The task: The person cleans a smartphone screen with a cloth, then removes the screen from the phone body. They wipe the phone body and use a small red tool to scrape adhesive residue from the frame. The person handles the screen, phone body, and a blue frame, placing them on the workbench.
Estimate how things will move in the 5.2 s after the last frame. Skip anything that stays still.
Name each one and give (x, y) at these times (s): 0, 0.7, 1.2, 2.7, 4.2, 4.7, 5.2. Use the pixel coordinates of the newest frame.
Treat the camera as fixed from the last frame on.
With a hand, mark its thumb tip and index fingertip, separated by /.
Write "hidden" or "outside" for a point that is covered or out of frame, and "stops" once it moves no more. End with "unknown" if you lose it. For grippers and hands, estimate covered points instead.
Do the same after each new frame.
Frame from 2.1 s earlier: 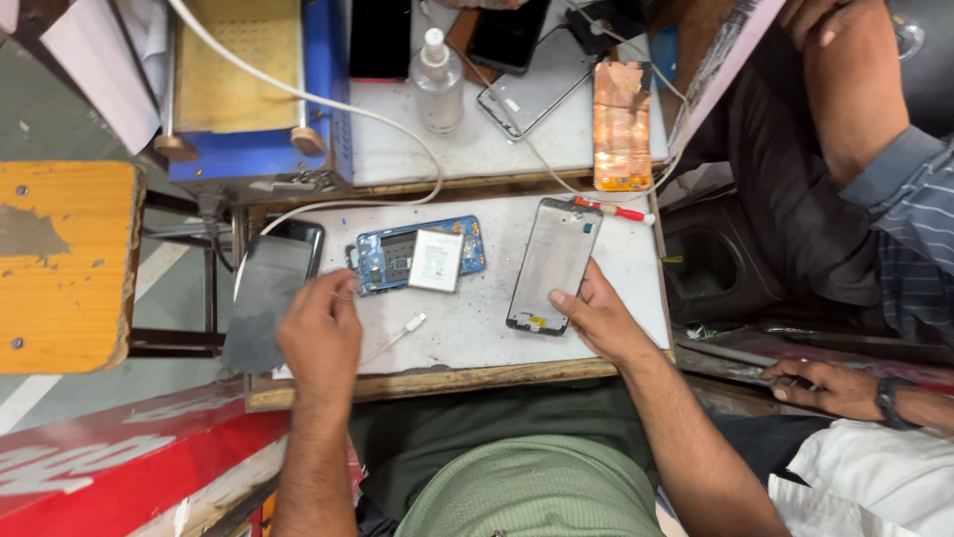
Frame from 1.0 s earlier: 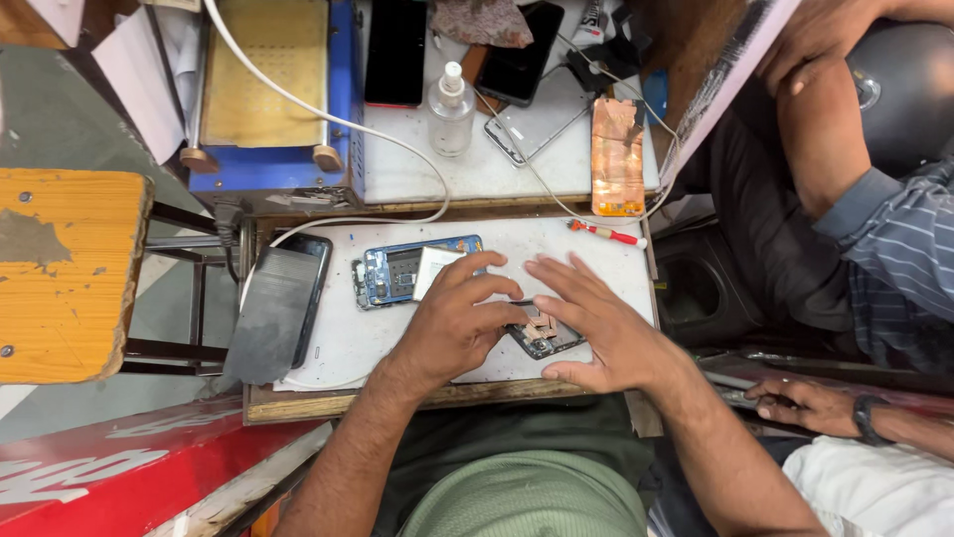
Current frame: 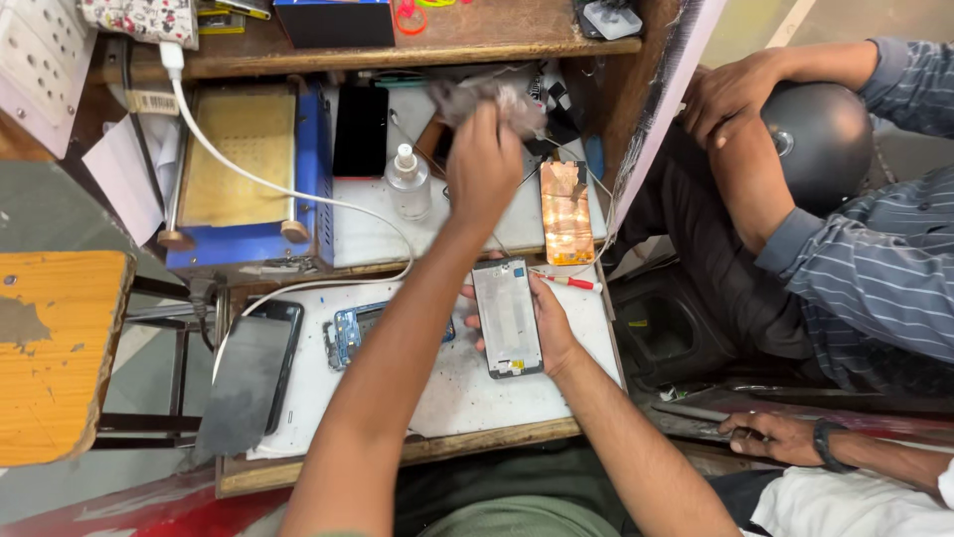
phone body with orange flex cables: (507, 316) (518, 337) (515, 323) (530, 307) (530, 311) (511, 290) (532, 315)
pinkish patterned cloth: (489, 101) (491, 286) (526, 337) (528, 404) (520, 420) (549, 385) (498, 435)
left hand: (511, 109)/(502, 103) (504, 301)/(497, 283) (523, 311)/(527, 296) (521, 384)/(528, 352) (504, 379)/(507, 358) (541, 310)/(542, 292) (491, 418)/(502, 387)
right hand: (525, 262)/(476, 254) (517, 278)/(477, 273) (540, 274)/(493, 264) (570, 271)/(528, 245) (575, 279)/(526, 247) (566, 278)/(508, 261) (579, 271)/(525, 250)

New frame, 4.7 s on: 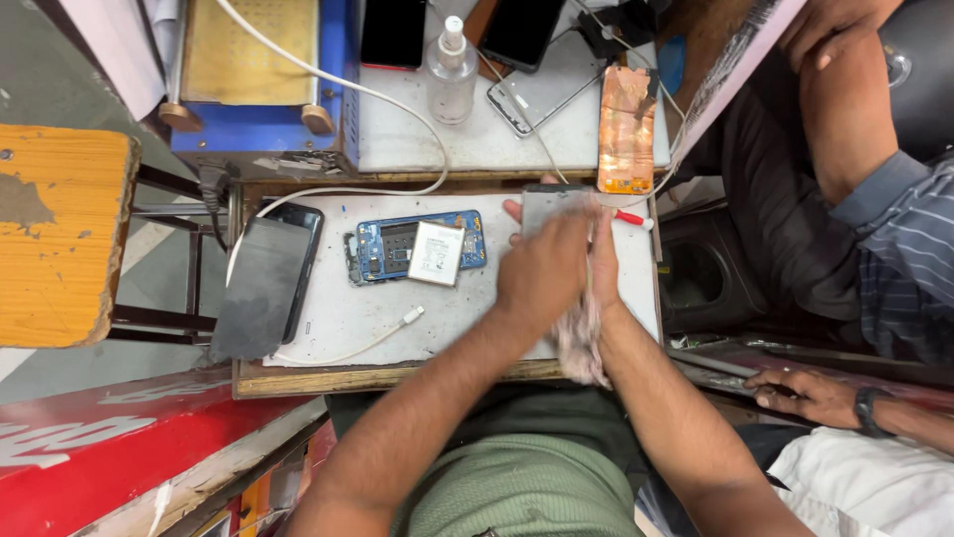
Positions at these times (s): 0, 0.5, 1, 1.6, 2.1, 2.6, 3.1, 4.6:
phone body with orange flex cables: (549, 216) (570, 246) (566, 249) (570, 249) (561, 246) (560, 247) (562, 256) (533, 254)
pinkish patterned cloth: (581, 321) (523, 358) (522, 340) hidden hidden hidden hidden hidden
left hand: (579, 241)/(583, 221) (514, 348)/(529, 319) (496, 357)/(504, 336) (569, 252)/(588, 215) (517, 295)/(509, 264) (522, 299)/(522, 289) (526, 314)/(525, 292) (492, 301)/(471, 260)
right hand: (613, 207)/(547, 184) (630, 201)/(570, 172) (630, 202)/(569, 173) (616, 211)/(561, 182) (621, 203)/(564, 171) (622, 214)/(573, 180) (647, 203)/(595, 165) (586, 215)/(571, 204)

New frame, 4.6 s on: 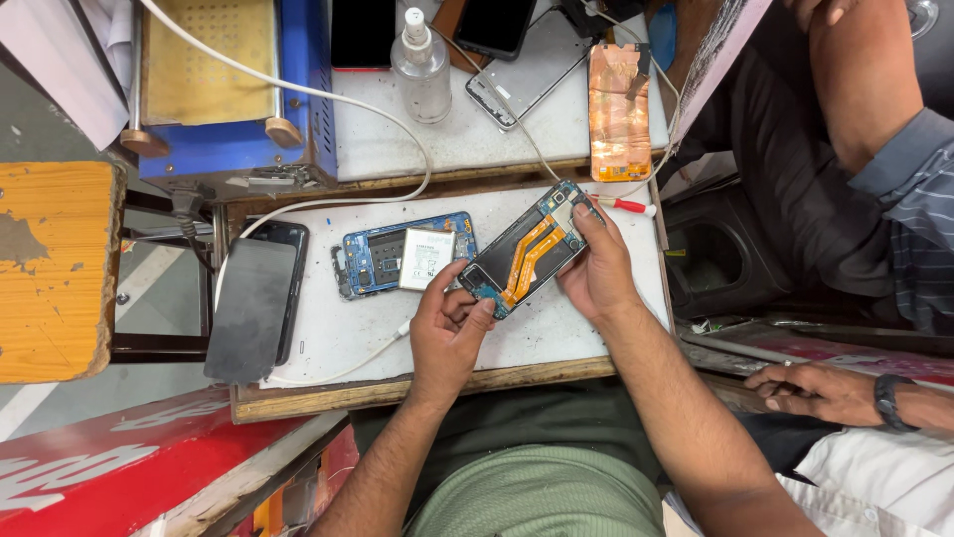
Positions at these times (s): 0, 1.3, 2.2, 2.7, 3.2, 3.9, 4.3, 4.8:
phone body with orange flex cables: (529, 251) (541, 285) stops
dark grey screen sheet: (249, 310) (249, 310) (293, 233) outside hidden hidden hidden hidden
left hand: (489, 303)/(466, 262) (466, 422)/(457, 386) (281, 299)/(264, 269) (590, 135)/(554, 42) (363, 344)/(353, 330) (513, 342)/(517, 309) (507, 326)/(516, 319) (447, 276)/(414, 244)
right hand: (581, 207)/(565, 196) (586, 370)/(592, 348) (582, 255)/(572, 230) (585, 286)/(581, 254) (510, 338)/(523, 287) (695, 278)/(691, 259) (552, 320)/(544, 284) (515, 349)/(524, 313)

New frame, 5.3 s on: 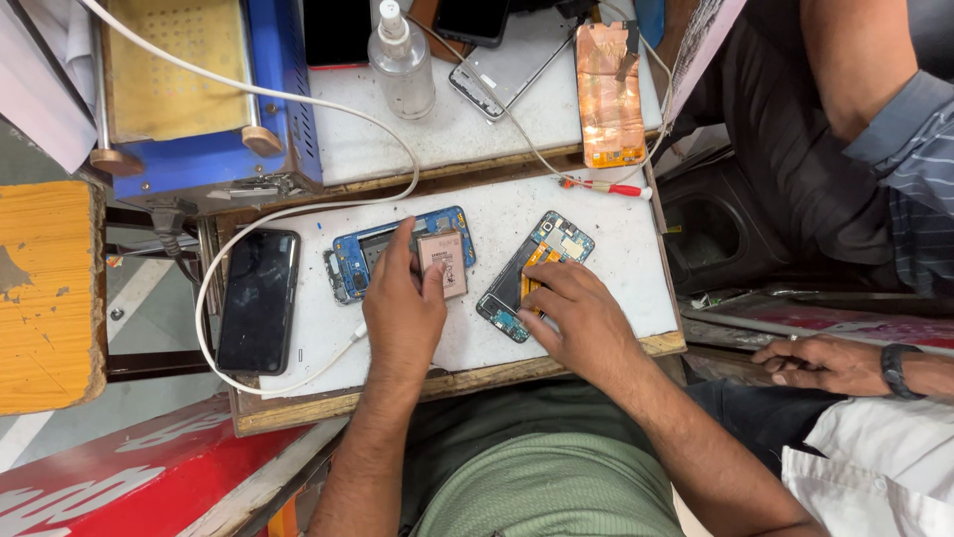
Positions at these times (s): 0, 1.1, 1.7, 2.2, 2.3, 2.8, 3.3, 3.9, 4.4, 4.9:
white phone battery: (440, 264) (504, 246) (511, 264) (518, 286) (523, 291) (534, 294) (525, 282) stops
left hand: (440, 268)/(406, 217) (496, 253)/(475, 230) (497, 263)/(487, 238) (502, 264)/(516, 245) (506, 270)/(524, 250) (527, 343)/(509, 282) (539, 339)/(521, 273) (539, 335)/(520, 291) (520, 335)/(501, 292) (500, 345)/(475, 298)
right hand: (522, 320)/(529, 306) (604, 219)/(595, 231) (606, 223)/(593, 235) (599, 224)/(589, 234) (595, 225)/(585, 233) (591, 229)/(582, 234) (571, 269)/(568, 244) (557, 282)/(561, 249) (584, 286)/(580, 262) (576, 298)/(568, 273)

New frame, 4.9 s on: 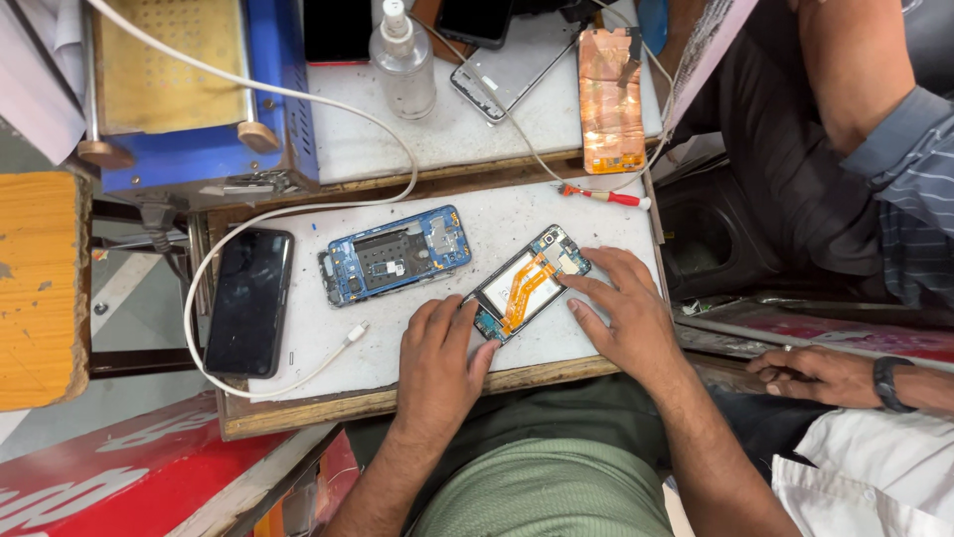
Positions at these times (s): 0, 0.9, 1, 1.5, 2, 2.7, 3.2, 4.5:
left hand: (495, 351)/(471, 303) (494, 350)/(464, 295) (486, 344)/(462, 292) (468, 303)/(465, 287) (472, 295)/(468, 279) (455, 319)/(463, 294) (467, 314)/(468, 298) (477, 314)/(465, 295)
right hand: (572, 306)/(565, 280) (572, 309)/(572, 284) (572, 312)/(571, 283) (529, 381)/(519, 344) (496, 375)/(491, 317) (484, 365)/(486, 305) (536, 364)/(528, 325) (572, 329)/(565, 298)

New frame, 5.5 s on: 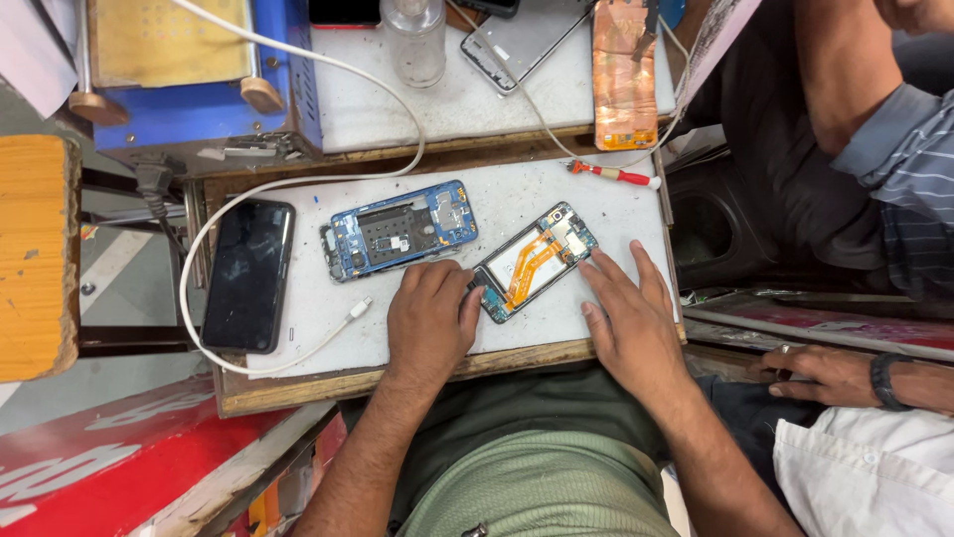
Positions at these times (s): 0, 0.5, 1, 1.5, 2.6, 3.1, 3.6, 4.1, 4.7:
left hand: (480, 294)/(468, 276) (481, 293)/(468, 275) (481, 292)/(468, 274) (480, 291)/(467, 273) (479, 293)/(468, 275) (486, 301)/(468, 273) (505, 323)/(470, 273) (502, 323)/(467, 271) (479, 308)/(451, 257)
right hand: (586, 306)/(584, 266) (585, 304)/(579, 264) (587, 299)/(588, 257) (588, 293)/(580, 258) (537, 347)/(520, 317) (533, 357)/(512, 322) (543, 353)/(521, 314) (536, 354)/(513, 317) (532, 353)/(513, 315)

